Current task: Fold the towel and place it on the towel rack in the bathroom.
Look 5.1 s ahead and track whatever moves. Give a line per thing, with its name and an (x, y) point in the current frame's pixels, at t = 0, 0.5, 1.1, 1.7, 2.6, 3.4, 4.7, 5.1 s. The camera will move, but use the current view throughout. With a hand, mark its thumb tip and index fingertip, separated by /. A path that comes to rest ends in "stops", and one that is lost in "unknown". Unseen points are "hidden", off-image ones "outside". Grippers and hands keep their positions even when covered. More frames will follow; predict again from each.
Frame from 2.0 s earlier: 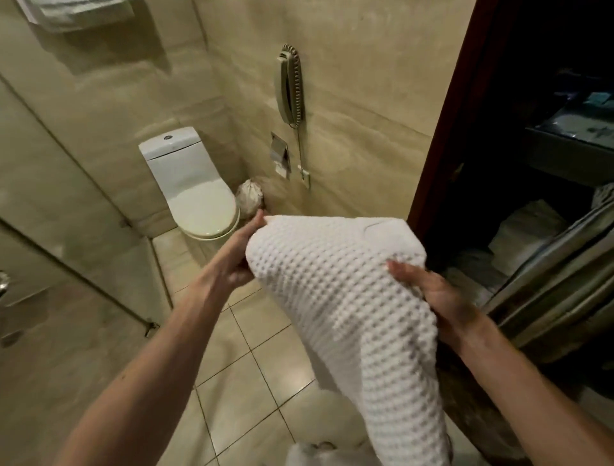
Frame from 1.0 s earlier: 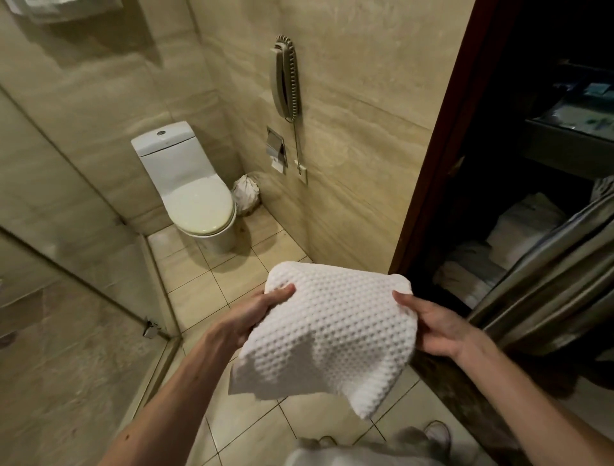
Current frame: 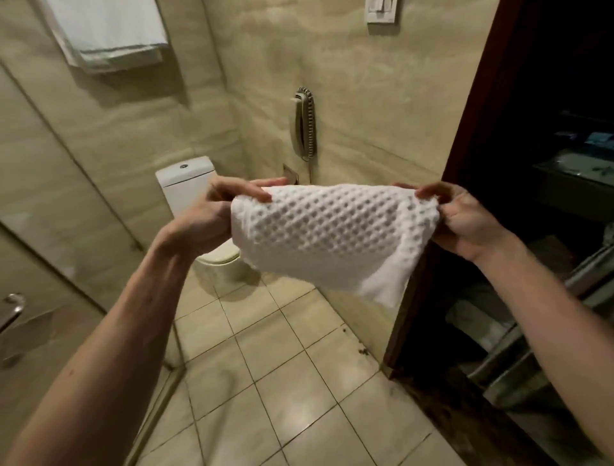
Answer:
white textured hand towel: (334, 233) (298, 287) (256, 290) (228, 221) (158, 60) outside outside hidden
left hand: (262, 219)/(273, 202) (242, 243)/(249, 231) (212, 264)/(209, 276) (206, 221)/(204, 220) (133, 59)/(125, 40) outside outside (106, 13)/(93, 14)
right hand: (416, 215)/(418, 195) (384, 235)/(338, 258) (295, 254)/(293, 258) (251, 196)/(248, 214) (176, 56)/(183, 56) outside outside (117, 23)/(122, 26)

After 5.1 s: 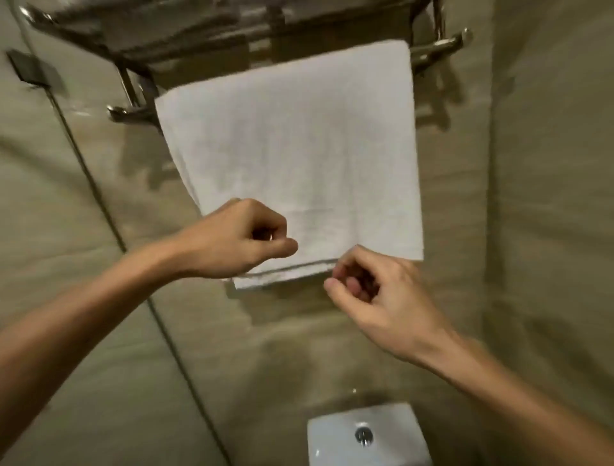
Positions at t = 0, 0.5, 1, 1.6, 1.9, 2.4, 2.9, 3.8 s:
left hand: (301, 242)/(262, 255) outside unknown
right hand: (325, 281)/(338, 284) outside unknown

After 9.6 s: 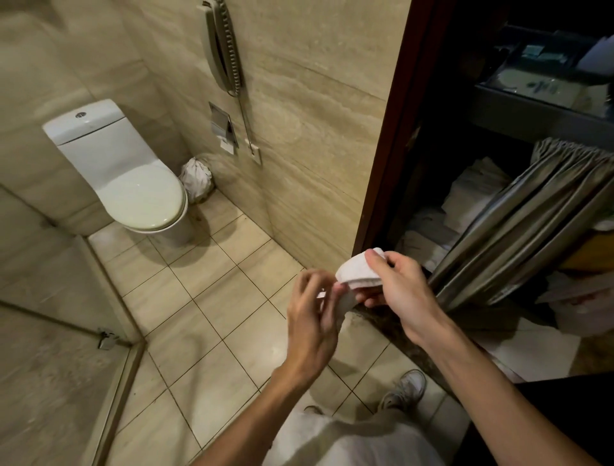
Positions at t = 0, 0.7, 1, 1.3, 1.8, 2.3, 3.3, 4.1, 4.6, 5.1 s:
white textured hand towel: (353, 286) (332, 348) (353, 343) (370, 314) (359, 304) (347, 314) (348, 293) (354, 286) (343, 305) (311, 327)
left hand: (338, 278)/(341, 285) (360, 264)/(363, 272) (350, 282)/(354, 288) (325, 305)/(328, 311) (265, 256)/(279, 265) (264, 265)/(253, 285) (328, 275)/(342, 287) (350, 288)/(353, 286) (338, 288)/(342, 280) (310, 293)/(318, 288)
right hand: (367, 249)/(358, 262) (356, 264)/(358, 283) (358, 273)/(354, 303) (370, 239)/(365, 276) (415, 274)/(445, 283) (430, 278)/(461, 296) (371, 256)/(357, 264) (371, 262)/(356, 265) (378, 268)/(381, 281) (356, 305)/(346, 275)

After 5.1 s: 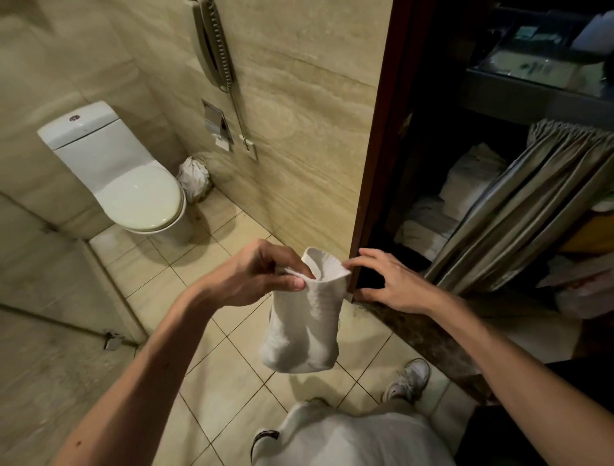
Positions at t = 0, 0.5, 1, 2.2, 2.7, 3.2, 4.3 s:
white textured hand towel: (307, 315) (298, 309) (311, 288) (291, 264) (337, 279) (370, 273) (333, 299)
left hand: (305, 281)/(313, 276) (260, 272)/(264, 271) (257, 262)/(257, 259) (227, 170)/(233, 180) (264, 216)/(296, 229) (274, 269)/(323, 293) (294, 282)/(285, 257)
right hand: (353, 293)/(342, 264) (348, 281)/(359, 289) (363, 259)/(374, 257) (332, 295)/(324, 293) (392, 210)/(340, 221) (436, 205)/(384, 217) (386, 287)/(375, 278)

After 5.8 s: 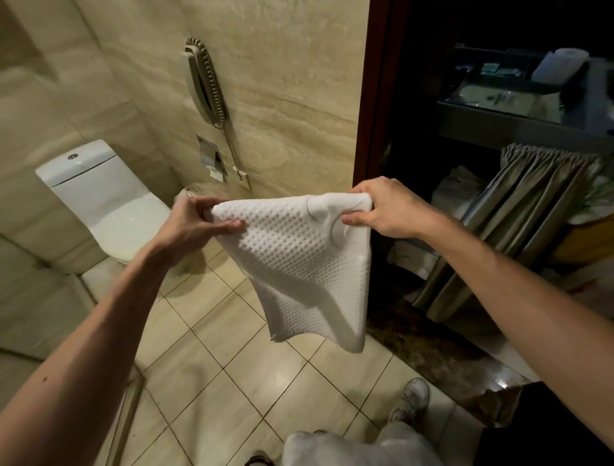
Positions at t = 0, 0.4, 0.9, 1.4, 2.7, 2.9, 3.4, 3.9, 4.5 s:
white textured hand towel: (305, 264) (310, 255) (332, 243) (344, 288) (336, 328) (335, 305) (331, 261) (306, 267) (254, 314)
left hand: (244, 228)/(243, 205) (265, 230)/(259, 215) (281, 201)/(269, 190) (278, 221)/(287, 226) (287, 301)/(299, 305) (284, 287)/(297, 285) (241, 194)/(241, 184) (248, 240)/(252, 229) (224, 291)/(206, 292)
right hand: (340, 220)/(349, 210) (356, 228)/(374, 213) (397, 208)/(415, 194) (396, 285)/(358, 272) (383, 316)/(367, 294) (378, 273)/(367, 268) (410, 189)/(401, 168) (382, 206)/(373, 209) (312, 269)/(302, 274)

